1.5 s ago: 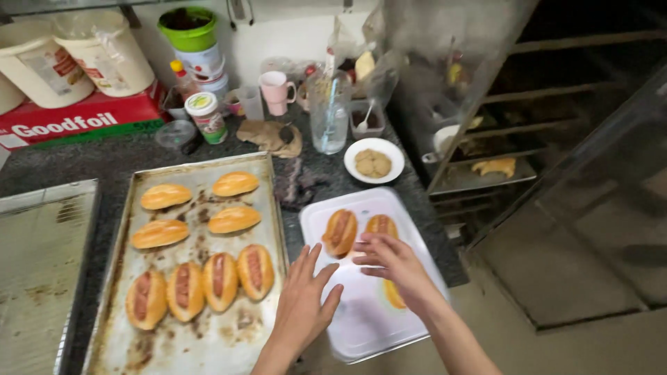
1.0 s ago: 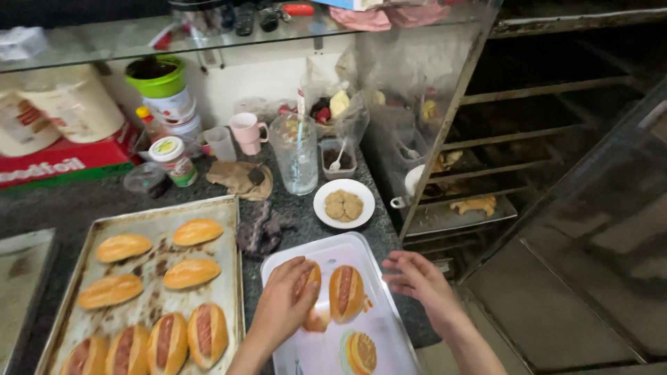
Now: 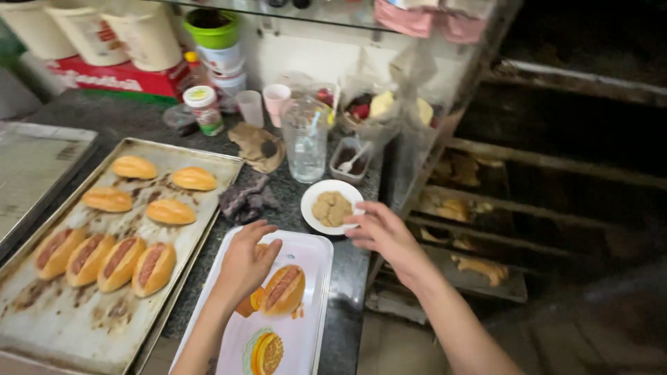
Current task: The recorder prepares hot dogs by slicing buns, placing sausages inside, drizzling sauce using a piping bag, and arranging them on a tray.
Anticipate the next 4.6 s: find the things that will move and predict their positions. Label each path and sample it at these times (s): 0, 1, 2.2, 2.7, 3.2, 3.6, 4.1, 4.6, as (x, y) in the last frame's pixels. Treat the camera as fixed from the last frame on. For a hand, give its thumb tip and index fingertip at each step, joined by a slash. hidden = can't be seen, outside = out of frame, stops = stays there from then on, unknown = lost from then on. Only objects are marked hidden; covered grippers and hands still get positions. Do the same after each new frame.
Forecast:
piping bag of cream-colored sauce: (382, 103) (375, 109) (380, 81) (350, 119) (171, 264) outside outside outside
left hand: (278, 242)/(276, 229) (243, 166)/(239, 155) (220, 181)/(220, 173) (180, 246)/(182, 236) outside/(95, 356) outside outside outside
right hand: (362, 216)/(358, 206) (381, 99)/(393, 91) (393, 65)/(396, 67) (360, 89)/(365, 87) (166, 214)/(154, 219) outside outside outside

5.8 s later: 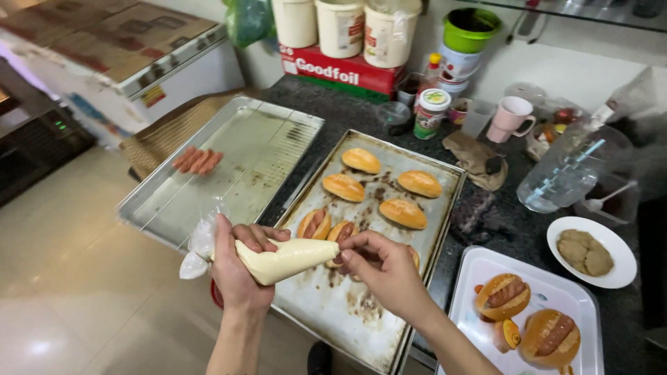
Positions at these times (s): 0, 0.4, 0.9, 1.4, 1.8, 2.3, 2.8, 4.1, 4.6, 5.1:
piping bag of cream-colored sauce: (281, 259) (276, 205) (276, 188) (293, 183) (297, 192) (290, 195) (292, 214) (331, 226) (319, 230) (317, 231)
left hand: (218, 218)/(247, 254) (229, 166)/(251, 193) (235, 147)/(248, 171) (276, 168)/(290, 192) (300, 183)/(302, 206) (281, 182)/(294, 207) (280, 196)/(297, 212) (330, 222)/(335, 240) (305, 221)/(321, 239) (303, 220)/(317, 247)
right hand: (346, 257)/(341, 253) (324, 215)/(322, 214) (325, 201)/(325, 205) (369, 209)/(366, 211) (366, 213)/(363, 216) (366, 215)/(361, 218) (366, 219)/(362, 221) (402, 234)/(396, 236) (399, 233)/(393, 236) (404, 237)/(399, 241)

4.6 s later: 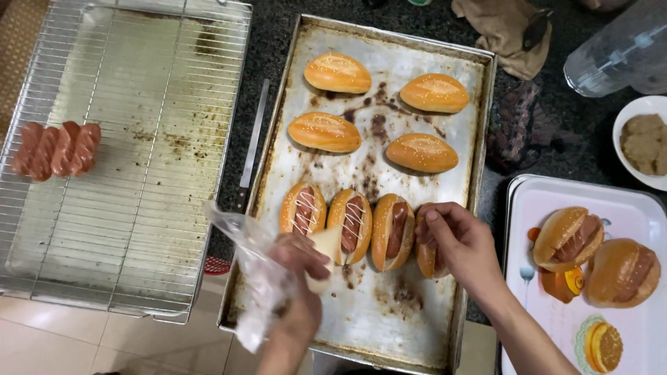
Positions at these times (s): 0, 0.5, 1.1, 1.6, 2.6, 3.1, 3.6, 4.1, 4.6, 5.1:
piping bag of cream-colored sauce: (316, 255) (320, 276) (398, 242) (384, 248) (415, 276) (449, 252) (450, 281) (426, 297) (483, 322) outside
left hand: (291, 257)/(321, 259) (293, 273)/(325, 295) (389, 233)/(405, 263) (376, 246)/(392, 265) (383, 275)/(408, 287) (431, 241)/(449, 267) (434, 272)/(455, 289) (412, 288)/(431, 309) (434, 298)/(471, 320) (658, 274)/(666, 300)
right hand: (430, 216)/(417, 216) (438, 221)/(426, 220) (475, 222)/(461, 222) (481, 224)/(466, 223) (498, 233)/(483, 232) (527, 241)/(513, 241) (518, 242)/(502, 240) (511, 249)/(495, 248) (627, 285)/(607, 278) outside

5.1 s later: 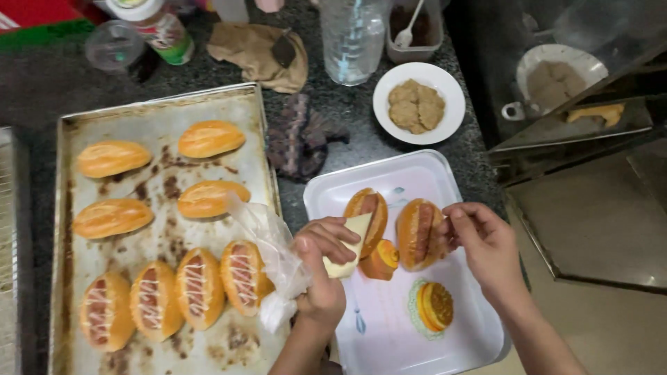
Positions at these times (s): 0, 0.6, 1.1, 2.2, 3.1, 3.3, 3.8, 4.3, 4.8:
piping bag of cream-colored sauce: (340, 250) (346, 217) (353, 252) (398, 246) (428, 259) (404, 254) (410, 279) (337, 262) (284, 269)
left hand: (304, 238)/(337, 255) (330, 205)/(354, 228) (338, 246)/(357, 267) (380, 235)/(403, 252) (386, 247)/(420, 270) (392, 263)/(416, 271) (394, 277)/(414, 296) (259, 251)/(303, 267) (181, 264)/(210, 284)
right hand: (456, 214)/(445, 214) (465, 192)/(454, 193) (456, 194)/(444, 194) (486, 203)/(474, 205) (502, 209)/(489, 210) (501, 212)/(488, 212) (491, 217)/(478, 217) (469, 219)/(456, 216) (396, 251)/(385, 242)

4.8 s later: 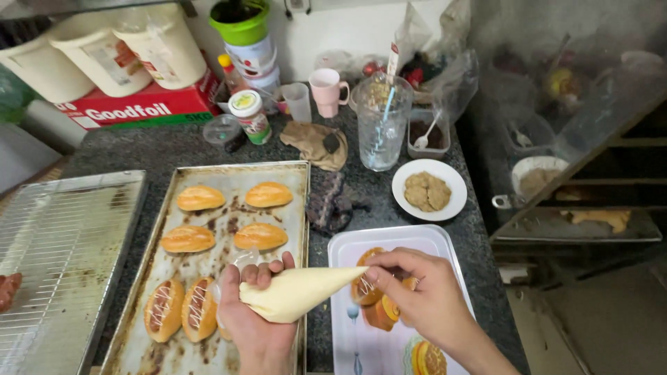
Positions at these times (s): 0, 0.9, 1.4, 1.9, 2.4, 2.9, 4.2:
piping bag of cream-colored sauce: (297, 291) (327, 215) (345, 166) stops
white plastic tray with pastry prints: (401, 312) (401, 312) (401, 312) (406, 332) (411, 324) (452, 349) (409, 311)
hot dog in a bun: (367, 275) (367, 275) (367, 275) (367, 275) (367, 275) (367, 275) (325, 265)
left hand: (229, 269)/(245, 283) (302, 176)/(318, 186) (338, 188)/(334, 185) (348, 331)/(337, 308) (349, 346)/(331, 329) outside/(365, 345) (340, 308)/(277, 242)
right hand: (374, 278)/(368, 271) (427, 275)/(403, 268) (518, 331)/(502, 323) (475, 358)/(484, 354) (477, 339)/(483, 338) (554, 310)/(527, 304) (519, 365)/(512, 349)

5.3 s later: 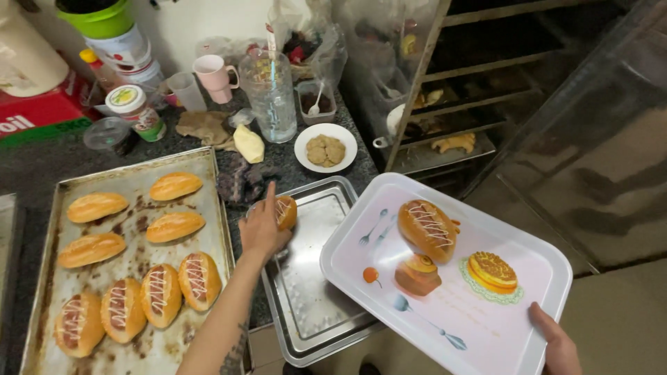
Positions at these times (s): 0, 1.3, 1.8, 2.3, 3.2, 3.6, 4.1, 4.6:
white plastic tray with pastry prints: (446, 279) (446, 278) (453, 249) (340, 214) (250, 246) (261, 261) (308, 228) (297, 234)
hot dog in a bun: (279, 214) (251, 265) (251, 265) hidden hidden hidden hidden hidden
hot dog in a bun: (427, 229) (307, 237) (290, 276) (273, 288) hidden hidden hidden hidden
hot dog in a bun: (78, 324) (78, 324) (78, 324) (79, 324) (72, 283) (171, 230) (214, 196) (214, 196)
left hand: (285, 233)/(273, 185) (305, 278)/(311, 202) (283, 297)/(292, 241) (98, 346)/(33, 321) (80, 304)/outside (164, 257)/(114, 193) (120, 306)/(56, 274) (141, 312)/(89, 274)
right hand: (537, 309)/(537, 316) (537, 290)/(535, 294) (537, 272)/(535, 272) (420, 217)/(422, 214) (317, 215)/(329, 216) (334, 218)/(340, 223) (384, 203)/(390, 211) (369, 211)/(380, 214)

